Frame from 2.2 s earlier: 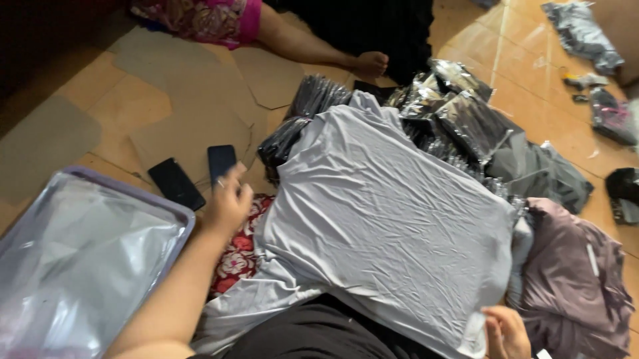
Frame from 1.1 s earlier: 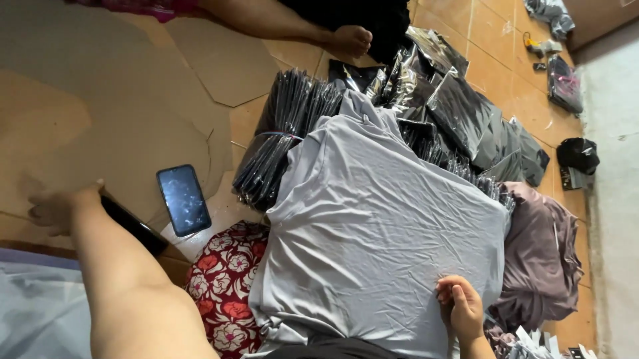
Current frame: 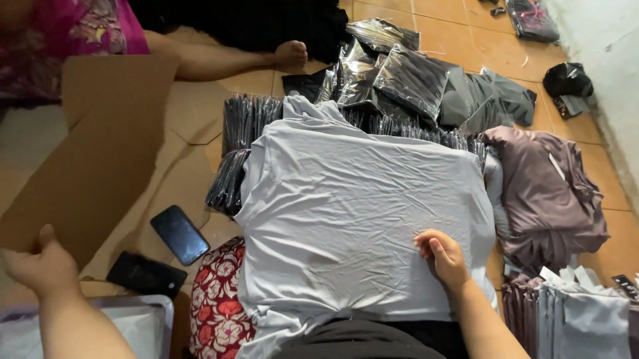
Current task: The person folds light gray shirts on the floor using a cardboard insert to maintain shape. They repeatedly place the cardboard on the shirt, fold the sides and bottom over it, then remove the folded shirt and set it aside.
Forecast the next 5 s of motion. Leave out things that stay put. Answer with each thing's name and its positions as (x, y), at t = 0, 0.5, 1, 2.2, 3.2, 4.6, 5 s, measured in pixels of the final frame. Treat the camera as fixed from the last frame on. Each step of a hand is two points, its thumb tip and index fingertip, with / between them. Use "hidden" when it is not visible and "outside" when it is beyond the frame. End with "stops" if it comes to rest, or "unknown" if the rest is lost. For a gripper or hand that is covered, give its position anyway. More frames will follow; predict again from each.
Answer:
stack of brown cardboard sheets: (95, 155) (44, 228) (226, 211) (568, 224) (555, 205) stops
brown cardboard insert: hidden hidden hidden hidden (599, 196) (362, 174) (362, 174)
left hand: (45, 225)/(22, 216) outside (193, 315)/(146, 319) (301, 228)/(303, 217) (231, 262)/(239, 259) (269, 313)/(268, 307) (278, 342)/(256, 331)
right hand: (433, 239)/(417, 241) (423, 239)/(413, 243) (395, 295)/(383, 266) (557, 248)/(573, 252) (611, 211)/(606, 217) (337, 312)/(321, 292) (383, 291)/(368, 284)

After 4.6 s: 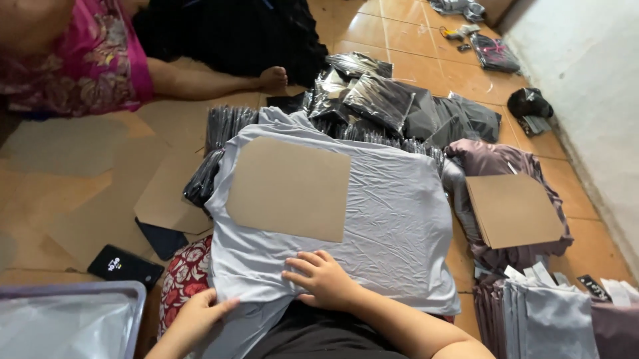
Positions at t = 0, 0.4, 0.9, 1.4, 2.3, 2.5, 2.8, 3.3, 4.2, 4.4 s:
light gray long-sleeved shirt: (334, 224) (336, 224) (336, 225) (337, 207) (332, 207) (332, 208) (333, 205) (333, 211) (321, 230) (313, 227)
left hand: (235, 296)/(236, 294) (241, 324)/(224, 319) (204, 347)/(208, 336) (253, 130)/(259, 127) (280, 235)/(299, 208) (281, 238)/(305, 207) (303, 240)/(302, 205) (278, 235)/(289, 218) (277, 211)/(252, 176) (266, 208)/(246, 171)
right hand: (300, 298)/(284, 277) (342, 278)/(329, 271) (493, 312)/(480, 288) (476, 221)/(477, 221) (432, 267)/(435, 234) (432, 260)/(428, 232) (454, 244)/(436, 226) (474, 252)/(461, 236) (300, 150)/(297, 151) (320, 87)/(321, 81)

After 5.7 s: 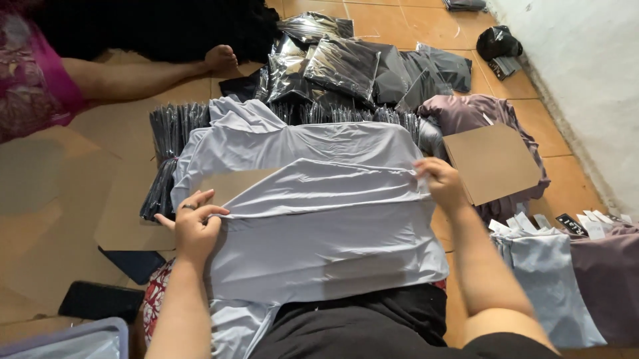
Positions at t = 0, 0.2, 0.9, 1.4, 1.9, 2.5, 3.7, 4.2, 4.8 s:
left hand: (216, 216)/(225, 215) (249, 192)/(248, 186) (281, 190)/(267, 171) (280, 192)/(270, 173) (216, 125)/(206, 130) (234, 118)/(219, 122) (222, 226)/(208, 243) (218, 223)/(215, 232) (229, 221)/(223, 234)
right hand: (424, 174)/(413, 176) (346, 174)/(337, 167) (301, 170)/(299, 163) (303, 170)/(301, 169) (300, 168)/(299, 165) (301, 169)/(301, 167) (449, 143)/(427, 143) (442, 209)/(445, 199) (446, 178)/(440, 171)

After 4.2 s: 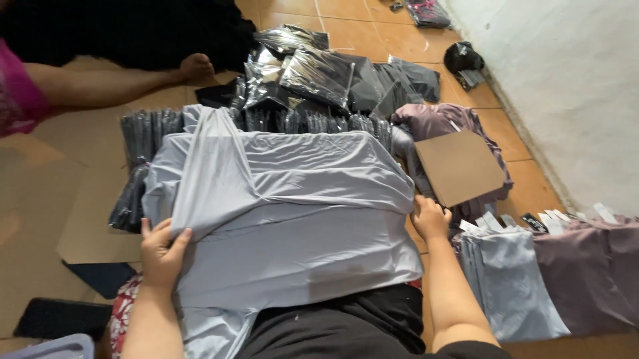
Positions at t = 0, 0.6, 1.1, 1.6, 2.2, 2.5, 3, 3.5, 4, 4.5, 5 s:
light gray long-sleeved shirt: (285, 189) (287, 188) (282, 188) (276, 186) (248, 196) (270, 220) (291, 223) (293, 206) stops
left hand: (190, 230)/(187, 239) (202, 227)/(196, 241) (195, 230)/(191, 240) (202, 226)/(198, 236) (203, 232)/(195, 235) (202, 243)/(202, 233) (192, 239)/(192, 240) (270, 225)/(277, 205) (305, 252)/(306, 207) (307, 249)/(308, 206) (301, 245)/(303, 207)
right hand: (414, 210)/(416, 201) (416, 181)/(411, 174) (413, 182)/(421, 169) (267, 128)/(270, 127) (253, 75)/(254, 73) (487, 191)/(484, 172) (470, 209)/(466, 213) (405, 185)/(403, 194) (411, 195)/(401, 184) (420, 181)/(414, 182) (420, 202)/(418, 192)

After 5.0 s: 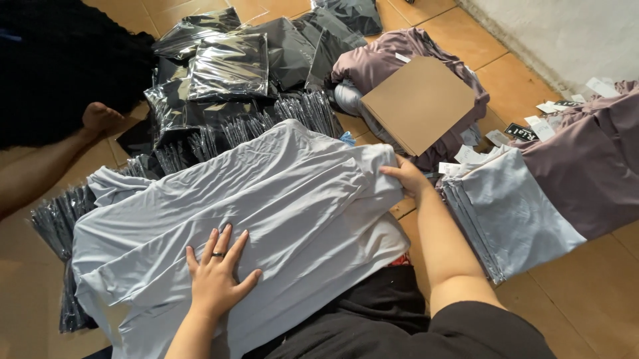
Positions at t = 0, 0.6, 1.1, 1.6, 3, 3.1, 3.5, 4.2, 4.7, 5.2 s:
light gray long-sleeved shirt: (240, 229) (238, 237) (238, 239) (237, 240) (183, 308) (181, 307) (182, 299) (193, 286) stops
left hand: (260, 273)/(246, 234) (261, 275)/(250, 238) (279, 257)/(276, 225) (352, 249)/(358, 224) (126, 328)/(131, 306) (126, 326)/(127, 305) (111, 315)/(110, 303) (97, 282)/(104, 281) (177, 297)/(149, 269) (178, 298)/(149, 270)
right hand: (379, 170)/(377, 156) (360, 185)/(367, 174) (351, 198)/(357, 184) (355, 192)/(368, 174) (257, 323)/(234, 316) (250, 322)/(227, 319) (205, 234)/(196, 227) (212, 211)/(223, 207) (217, 278)/(208, 238) (256, 279)/(260, 235)

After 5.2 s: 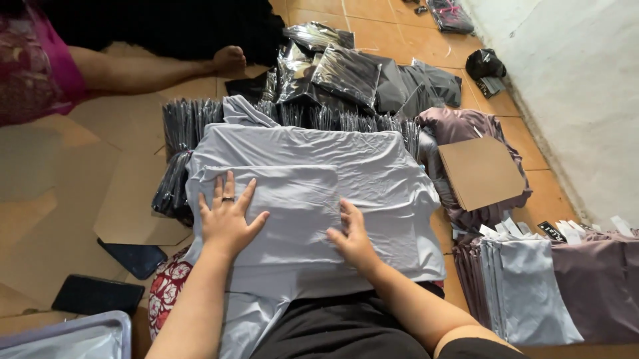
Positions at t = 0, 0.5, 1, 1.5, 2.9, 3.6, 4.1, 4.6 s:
light gray long-sleeved shirt: (272, 214) (273, 217) (301, 200) (552, 238) (551, 259) (525, 261) stops
brown cardboard insert: hidden hidden hidden hidden hidden (482, 171) (492, 145) (287, 168)
left hand: (268, 215)/(255, 181) (268, 215)/(256, 183) (228, 193)/(223, 163) (278, 182)/(279, 163) (285, 185)/(284, 164) (262, 187)/(255, 158) (205, 266)/(194, 260) (202, 276)/(193, 263)
right hand: (328, 232)/(342, 200) (316, 219)/(318, 205) (346, 223)/(343, 213) (544, 293)/(544, 294) (525, 232)/(535, 237) (468, 203)/(465, 205) (512, 172)/(503, 161) (340, 197)/(339, 192)

